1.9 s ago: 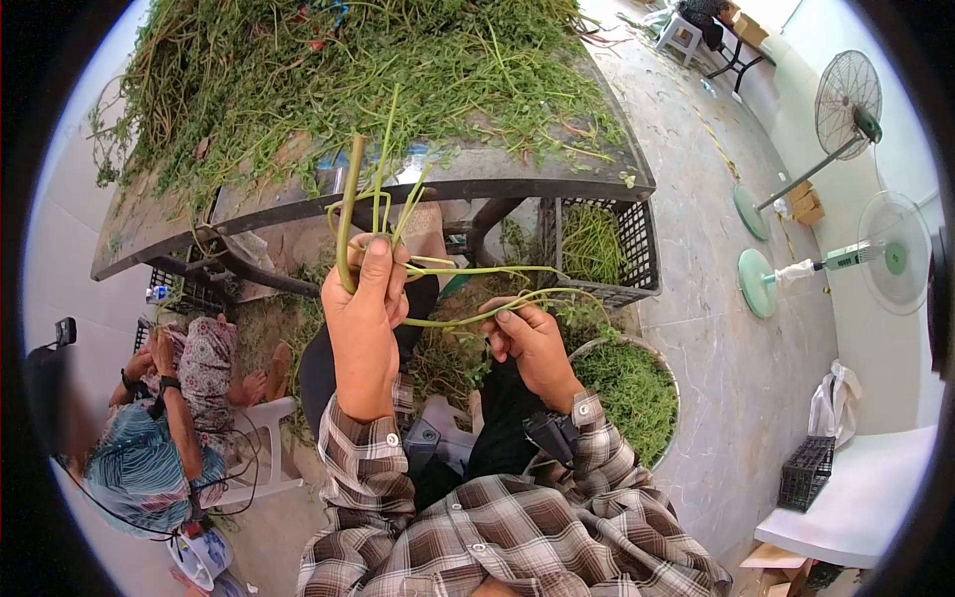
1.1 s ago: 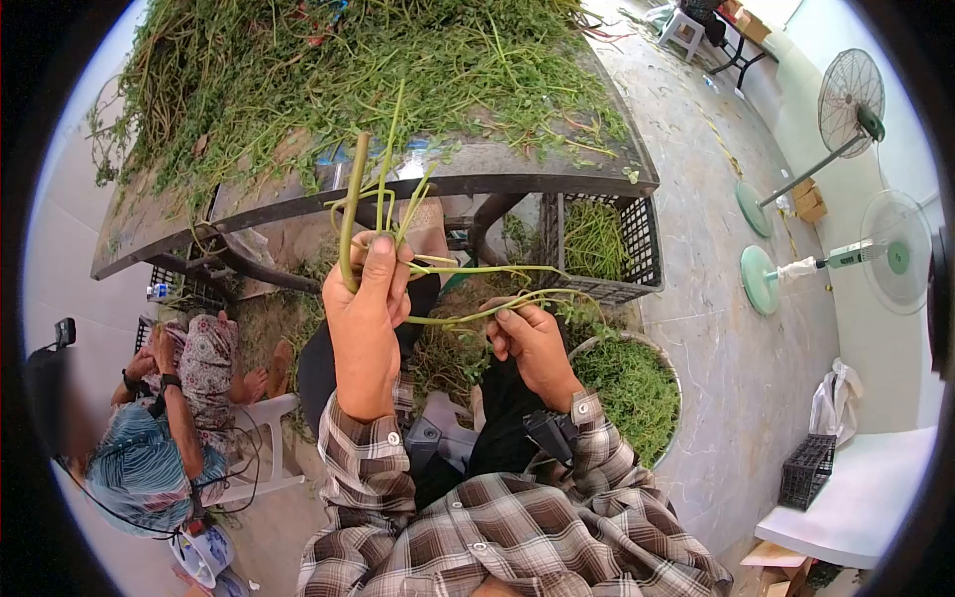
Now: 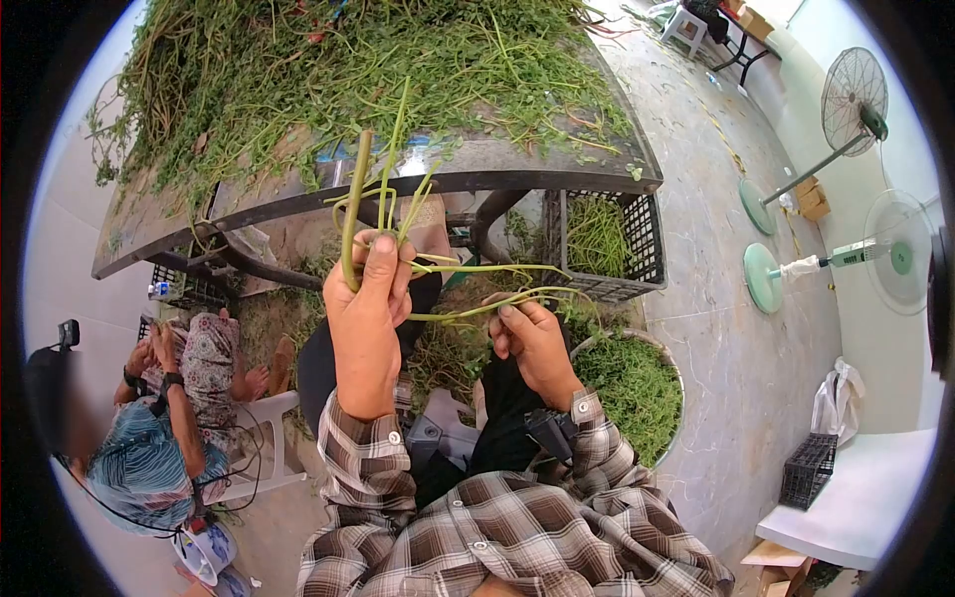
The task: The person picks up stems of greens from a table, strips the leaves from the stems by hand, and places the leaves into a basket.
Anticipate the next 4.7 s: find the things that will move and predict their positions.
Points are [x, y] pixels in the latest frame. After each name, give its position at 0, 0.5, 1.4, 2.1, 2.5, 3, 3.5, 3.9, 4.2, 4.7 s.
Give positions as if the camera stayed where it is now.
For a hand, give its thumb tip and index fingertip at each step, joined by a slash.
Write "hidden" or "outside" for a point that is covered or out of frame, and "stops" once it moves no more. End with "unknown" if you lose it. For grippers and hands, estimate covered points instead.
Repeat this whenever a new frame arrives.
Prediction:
bunch of green stems: [385, 249] [378, 250] [347, 243] [449, 251] [468, 254] [468, 251] [485, 264] [491, 271] stops
small leafy sprig: hidden hidden [616, 296] [525, 272] [526, 272] [525, 279] stops
left hand: [383, 236]/[393, 242] [374, 236]/[385, 243] [341, 234]/[355, 244] [494, 283]/[470, 272] [507, 286]/[490, 265] [497, 273]/[486, 271] [496, 287]/[489, 279] [492, 291]/[486, 290] stops
right hand: [506, 306]/[491, 308] [535, 291]/[523, 292] [634, 283]/[623, 282] [537, 260]/[520, 260] [519, 273]/[504, 272] [517, 283]/[506, 282] stops

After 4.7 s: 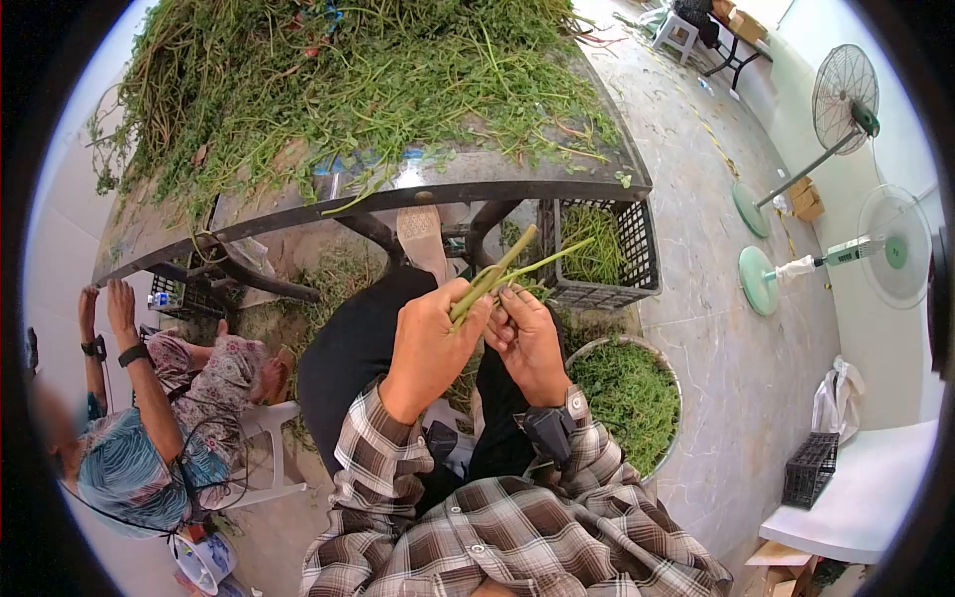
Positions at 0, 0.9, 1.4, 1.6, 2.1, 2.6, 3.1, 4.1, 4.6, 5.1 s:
bunch of green stems: [483, 281] [482, 285] [485, 286] [485, 287] [483, 287] [482, 289] [487, 290] [428, 266] [403, 271] [378, 273]
small leafy sprig: [518, 287] [514, 288] [517, 289] [516, 290] [514, 290] [510, 292] [510, 295] [633, 324] hidden hidden
left hand: [483, 299]/[478, 301] [487, 296]/[473, 306] [489, 298]/[472, 311] [490, 299]/[472, 313] [488, 299]/[472, 311] [488, 300]/[471, 311] [487, 298]/[468, 312] [441, 272]/[445, 272] [412, 259]/[415, 265] [380, 259]/[387, 271]
right hand: [509, 288]/[499, 293] [506, 289]/[494, 293] [507, 291]/[496, 296] [507, 292]/[497, 299] [505, 294]/[496, 302] [501, 299]/[495, 307] [504, 294]/[499, 303] [629, 337]/[629, 341] [619, 363]/[616, 355] [473, 329]/[471, 322]

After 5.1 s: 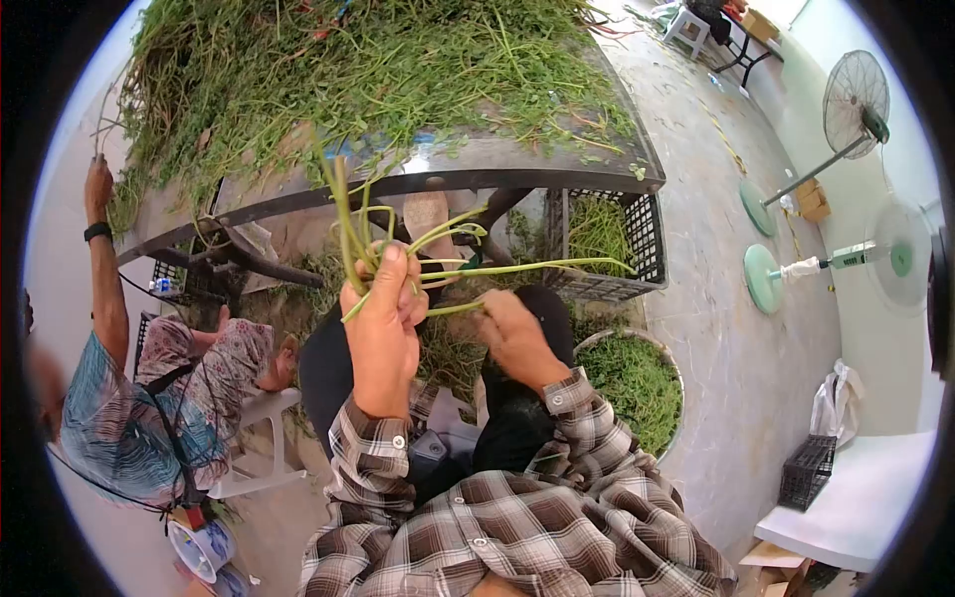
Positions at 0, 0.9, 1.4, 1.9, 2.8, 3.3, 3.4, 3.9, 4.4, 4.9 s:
bunch of green stems: [388, 260] [487, 268] [493, 277] [446, 260] [503, 285] [488, 279] [480, 276] [383, 262] [404, 266] [454, 260]
left hand: [392, 244]/[399, 257] [490, 284]/[501, 275] [496, 292]/[502, 286] [468, 268]/[475, 273] [520, 304]/[526, 297] [507, 295]/[507, 309] [502, 290]/[505, 308] [392, 248]/[402, 248] [409, 251]/[424, 263] [475, 271]/[478, 290]
right hand: [482, 318]/[480, 311] [505, 290]/[494, 300] [489, 307]/[486, 300] [498, 318]/[505, 309] [503, 316]/[500, 307] [499, 325]/[492, 307] [508, 322]/[507, 311] [626, 314]/[620, 331] [683, 373]/[685, 369] [515, 294]/[508, 260]

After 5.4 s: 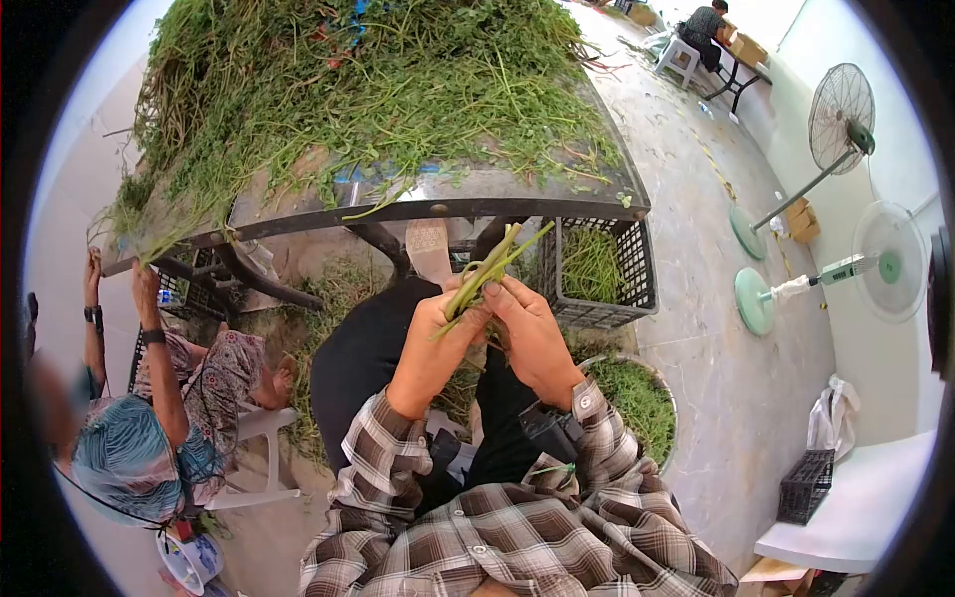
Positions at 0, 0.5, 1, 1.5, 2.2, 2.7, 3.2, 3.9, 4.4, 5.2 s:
bunch of green stems: [477, 281] [499, 286] [467, 283] [454, 281] [467, 285] [462, 285] [478, 292] [475, 290] [470, 279] [481, 282]
left hand: [492, 300]/[485, 318] [490, 304]/[494, 312] [475, 297]/[480, 316] [468, 289]/[476, 310] [473, 287]/[480, 295] [469, 291]/[478, 291] [484, 305]/[491, 303] [479, 300]/[485, 303] [469, 291]/[481, 300] [483, 292]/[493, 297]
right hand: [490, 284]/[462, 278] [533, 275]/[513, 275] [638, 251]/[629, 270] [485, 331]/[475, 327] [510, 338]/[524, 338] [544, 312]/[532, 304] [508, 326]/[503, 311] [557, 307]/[552, 319] [650, 298]/[647, 300] [564, 323]/[546, 314]

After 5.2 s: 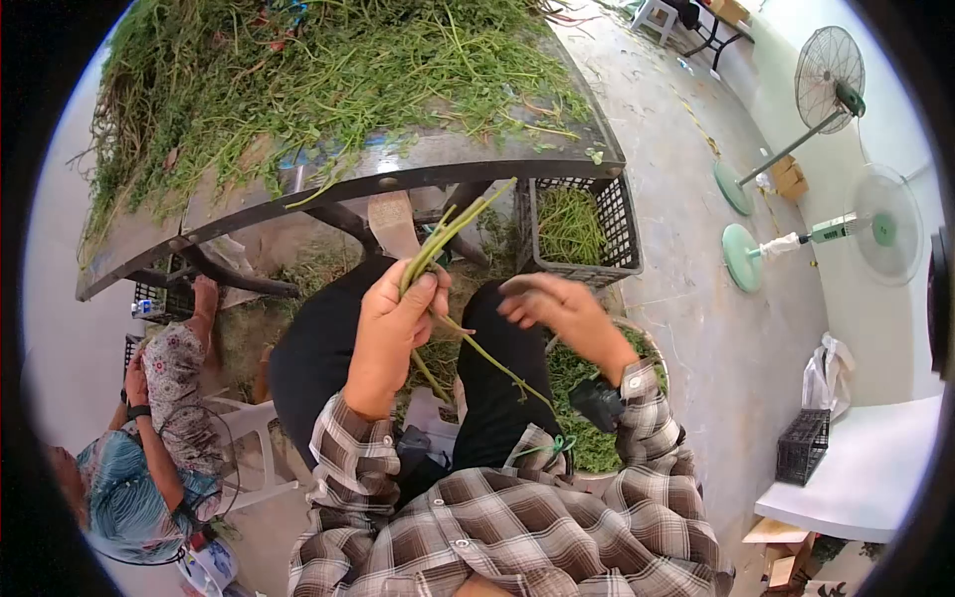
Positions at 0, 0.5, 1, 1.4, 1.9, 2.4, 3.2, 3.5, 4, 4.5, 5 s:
bunch of green stems: [427, 263] [431, 263] [417, 267] [450, 276] [473, 280] [648, 278] hidden hidden hidden hidden hidden
left hand: [430, 274]/[443, 278] [433, 280]/[440, 272] [421, 275]/[440, 283] [450, 289]/[463, 311] [476, 314]/[479, 346] [177, 306]/[192, 275] [516, 315]/[520, 304] [579, 263]/[585, 256] [489, 249]/[510, 241] [357, 240]/[382, 230] [335, 243]/[362, 234]
right hand: [531, 298]/[510, 289] [473, 314]/[463, 303] [593, 244]/[581, 246] [480, 286]/[464, 288] [482, 300]/[462, 295] [653, 273]/[642, 277] [649, 231]/[651, 223] [668, 211]/[659, 205] [461, 157]/[424, 123] [314, 138]/[288, 139] [322, 78]/[314, 76]

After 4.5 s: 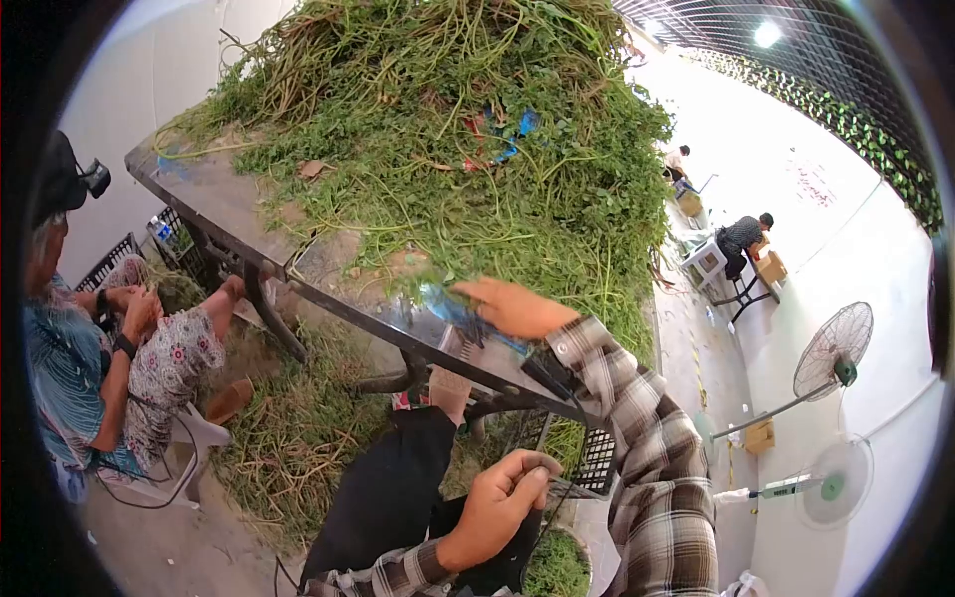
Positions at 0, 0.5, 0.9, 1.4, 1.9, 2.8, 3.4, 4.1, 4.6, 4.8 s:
thin green stem: hidden hidden hidden [614, 264] [666, 298] [651, 453] [632, 485] [669, 518] hidden hidden
left hand: [544, 469]/[557, 467] [526, 463]/[540, 461] [543, 473]/[554, 474] [561, 482]/[572, 482] [563, 484]/[573, 485] [585, 512]/[580, 509] [576, 502]/[575, 505] [581, 498]/[573, 504] [583, 500]/[580, 505] [577, 509]/[578, 509]
right hand: [481, 311]/[455, 287] [494, 239]/[487, 228] [595, 254]/[587, 246] [605, 269]/[601, 269] [657, 307]/[639, 311] [645, 463]/[627, 477] [673, 462]/[661, 469] [706, 509]/[690, 510] [671, 478]/[671, 472] [622, 500]/[614, 486]

